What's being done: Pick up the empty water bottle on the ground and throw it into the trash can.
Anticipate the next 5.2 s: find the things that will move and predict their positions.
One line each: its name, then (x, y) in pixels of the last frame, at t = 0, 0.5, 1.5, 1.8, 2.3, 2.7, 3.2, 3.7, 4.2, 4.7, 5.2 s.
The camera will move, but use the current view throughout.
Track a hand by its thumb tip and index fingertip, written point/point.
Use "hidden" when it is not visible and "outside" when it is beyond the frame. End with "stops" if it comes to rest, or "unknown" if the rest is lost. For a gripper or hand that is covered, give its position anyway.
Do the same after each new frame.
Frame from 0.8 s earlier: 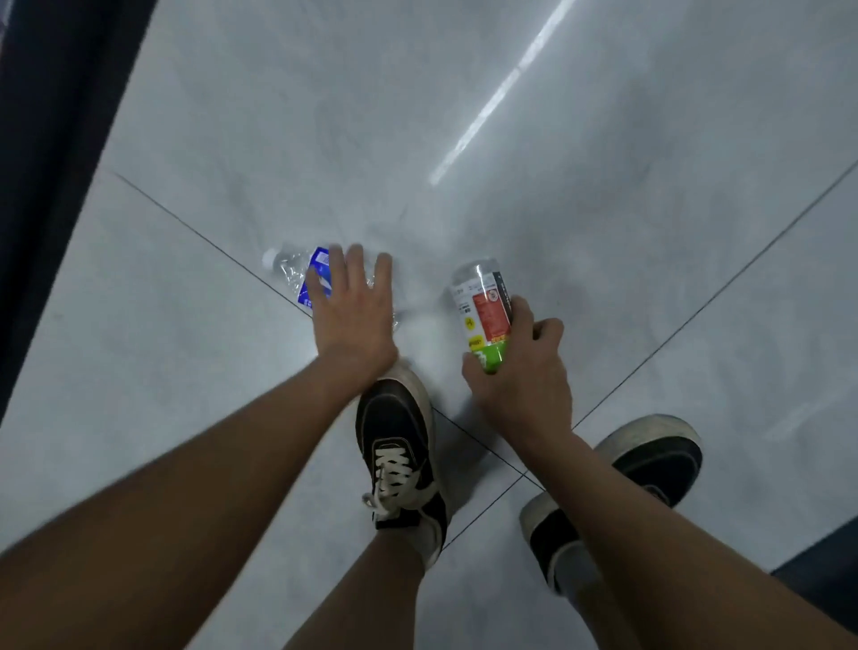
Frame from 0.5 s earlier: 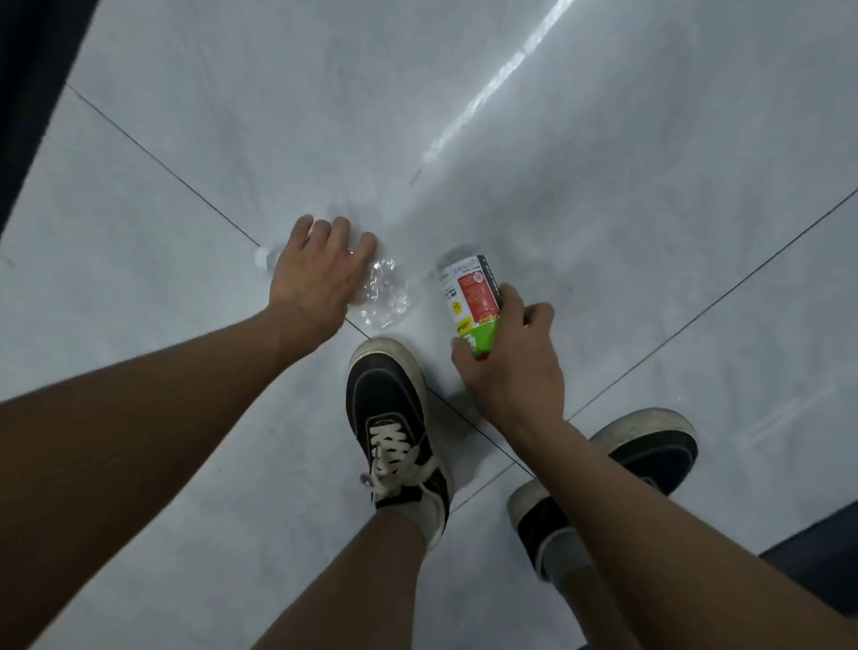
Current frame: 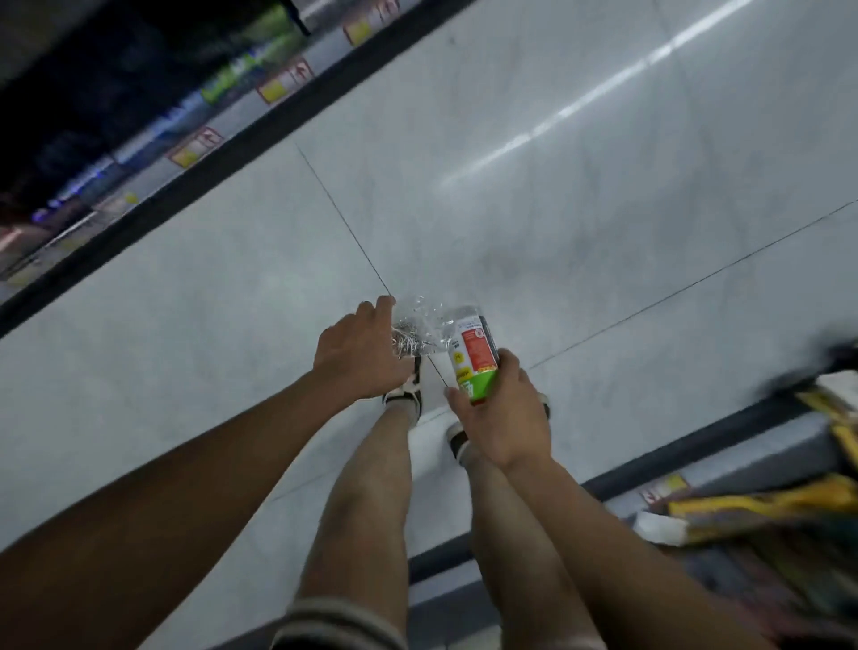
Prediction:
clear water bottle with blue label: (399, 328) outside hidden hidden outside outside outside outside outside outside outside
bottle with red, white and green label: (473, 358) outside hidden hidden hidden outside outside outside outside outside outside
left hand: (408, 357)/(391, 303) outside unknown
right hand: (450, 388)/(492, 356) outside/(495, 596) unknown

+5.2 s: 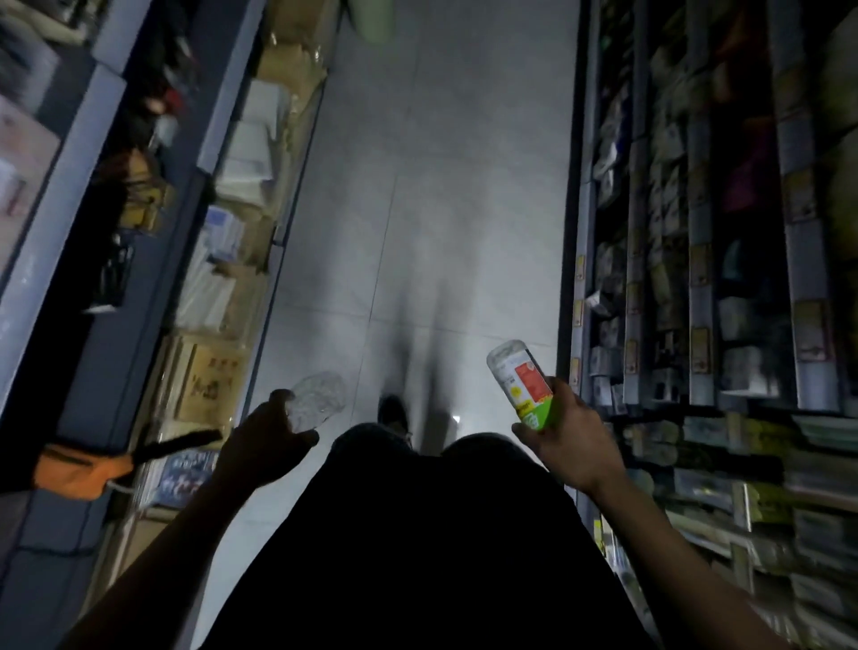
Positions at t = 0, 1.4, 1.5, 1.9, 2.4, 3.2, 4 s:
clear water bottle with blue label: (304, 409) outside outside outside outside outside outside
bottle with red, white and green label: (524, 387) outside outside outside outside outside outside
left hand: (319, 435)/(292, 397) outside outside outside outside outside outside
right hand: (513, 426)/(543, 383) outside outside outside outside outside outside

